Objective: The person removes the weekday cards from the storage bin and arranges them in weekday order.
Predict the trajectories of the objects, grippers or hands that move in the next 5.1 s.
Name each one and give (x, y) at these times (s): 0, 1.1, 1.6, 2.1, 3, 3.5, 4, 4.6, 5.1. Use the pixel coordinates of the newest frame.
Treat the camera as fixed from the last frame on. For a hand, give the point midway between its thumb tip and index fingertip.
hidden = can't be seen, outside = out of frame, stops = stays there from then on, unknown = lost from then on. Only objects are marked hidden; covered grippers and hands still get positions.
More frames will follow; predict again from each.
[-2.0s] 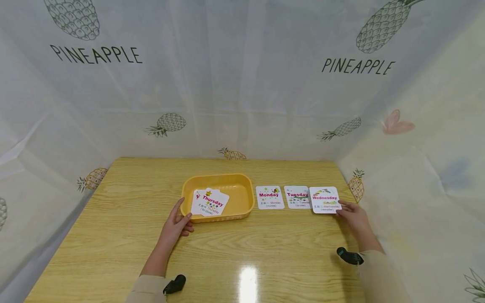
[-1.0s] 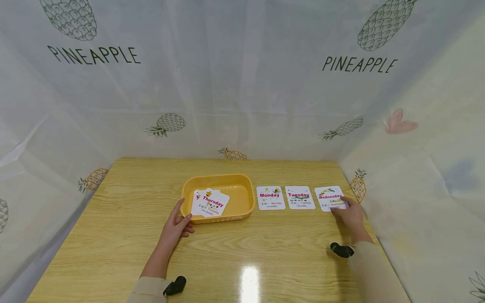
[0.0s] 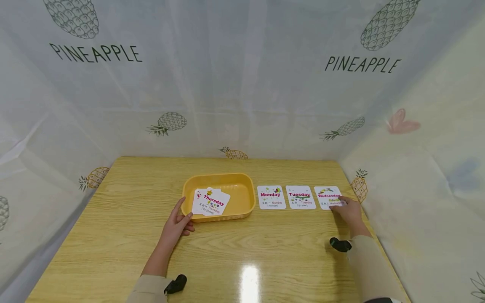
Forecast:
right hand: (341, 205) (340, 199) (310, 193) (280, 192) (234, 198) (226, 197) (221, 198) (220, 203) (221, 205)

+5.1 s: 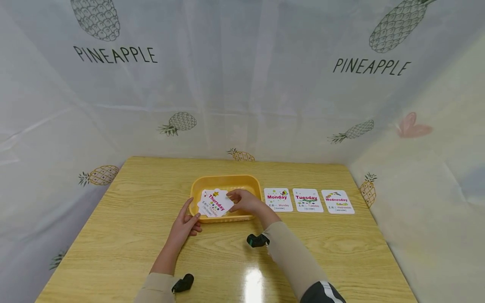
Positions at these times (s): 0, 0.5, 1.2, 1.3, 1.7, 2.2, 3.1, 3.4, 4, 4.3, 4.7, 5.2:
Thursday card: (217, 203) (216, 201) (216, 199) (216, 198) (216, 199) (218, 198) (233, 193) (242, 193) (262, 206) (270, 212) (279, 221) (282, 226)
right hand: (228, 205) (228, 203) (227, 204) (227, 204) (228, 204) (230, 199) (250, 188) (259, 187) (273, 197) (280, 205) (287, 213) (290, 217)

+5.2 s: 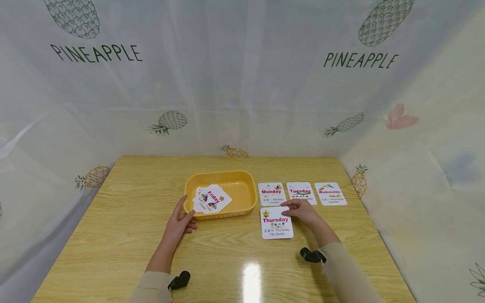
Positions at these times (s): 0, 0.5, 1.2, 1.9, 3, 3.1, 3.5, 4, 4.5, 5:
Thursday card: (277, 222) (278, 221) (277, 222) (278, 223) (259, 229) stops
right hand: (284, 212) (284, 212) (283, 213) (283, 215) (248, 189) (244, 189) (231, 191) (219, 193) (213, 194) (214, 194)

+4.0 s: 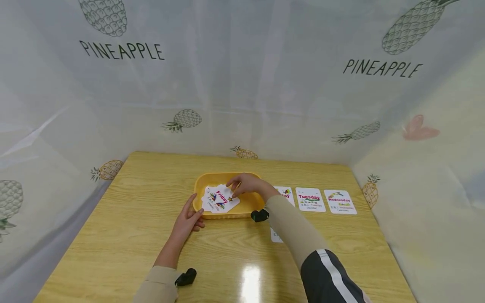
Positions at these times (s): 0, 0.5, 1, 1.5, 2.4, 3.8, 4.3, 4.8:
Friday card: (222, 199) (222, 198) (222, 198) (223, 199) (226, 198) (237, 187) (247, 188) (262, 190)
right hand: (230, 193) (224, 194) (224, 194) (226, 195) (228, 194) (244, 181) (256, 180) (273, 189)

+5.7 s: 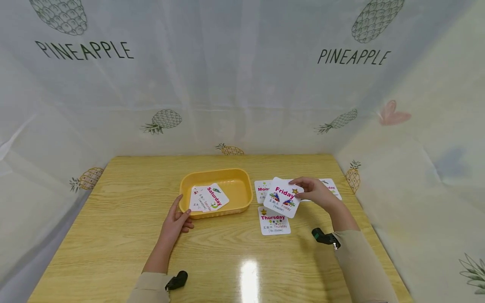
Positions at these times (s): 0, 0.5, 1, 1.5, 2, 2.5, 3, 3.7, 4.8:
Friday card: (283, 197) (293, 212) (302, 218) stops
right hand: (294, 192) (304, 204) (309, 212) (311, 211) (309, 211) (306, 216) (306, 216) (273, 194) (218, 188)

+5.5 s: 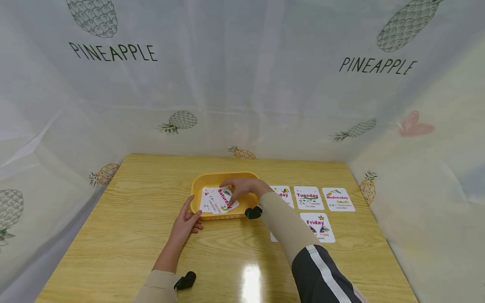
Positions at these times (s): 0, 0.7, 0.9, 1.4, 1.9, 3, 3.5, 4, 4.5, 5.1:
Saturday card: (222, 200) (221, 202) (221, 202) (221, 201) (222, 200) (235, 189) (247, 191) (267, 200) (290, 210) (304, 213)
right hand: (223, 198) (227, 201) (227, 201) (228, 201) (230, 198) (249, 183) (263, 186) (284, 192) (303, 200) (317, 210)

